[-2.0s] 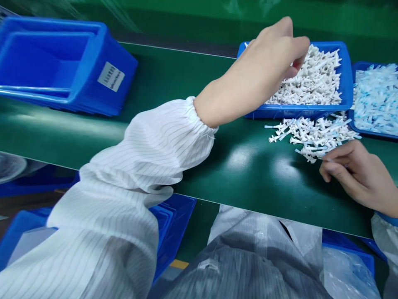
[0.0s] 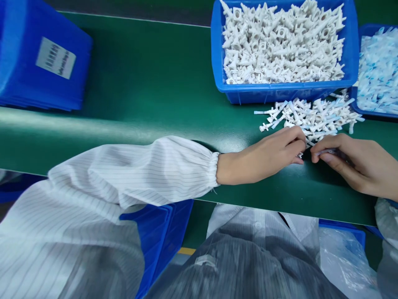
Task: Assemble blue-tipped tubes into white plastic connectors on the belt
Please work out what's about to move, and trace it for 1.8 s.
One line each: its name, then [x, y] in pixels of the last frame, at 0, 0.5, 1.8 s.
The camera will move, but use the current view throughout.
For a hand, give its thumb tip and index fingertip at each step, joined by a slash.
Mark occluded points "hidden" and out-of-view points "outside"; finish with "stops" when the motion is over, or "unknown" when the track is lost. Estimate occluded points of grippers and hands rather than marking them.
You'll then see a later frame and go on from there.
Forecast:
blue-tipped tube: [327, 151] [318, 154] hidden
left hand: [306, 154]/[300, 157] [301, 160]/[292, 156] [304, 159]/[295, 158]
right hand: [323, 156]/[312, 155] [315, 157]/[307, 156] [312, 154]/[306, 161]

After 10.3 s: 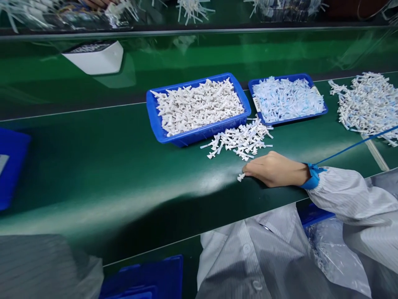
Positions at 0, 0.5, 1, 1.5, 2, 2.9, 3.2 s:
blue-tipped tube: hidden hidden [252, 119] [259, 132] [266, 146] hidden hidden
right hand: [249, 174]/[249, 176] [245, 170]/[244, 173] [264, 129]/[252, 120] [264, 133]/[268, 135] [255, 150]/[257, 152] [256, 168]/[252, 176] [262, 163]/[253, 176]

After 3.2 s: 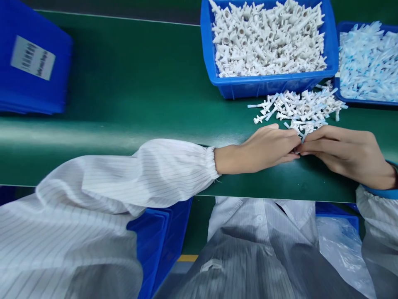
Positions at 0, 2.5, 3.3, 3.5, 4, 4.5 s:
left hand: [298, 156]/[284, 154] [293, 155]/[289, 164] [298, 149]/[294, 156] [299, 157]/[299, 154] [299, 152]/[290, 152] [302, 155]/[295, 153]
right hand: [312, 148]/[296, 159] [313, 156]/[314, 149] [317, 145]/[309, 142] [312, 151]/[312, 153] unknown

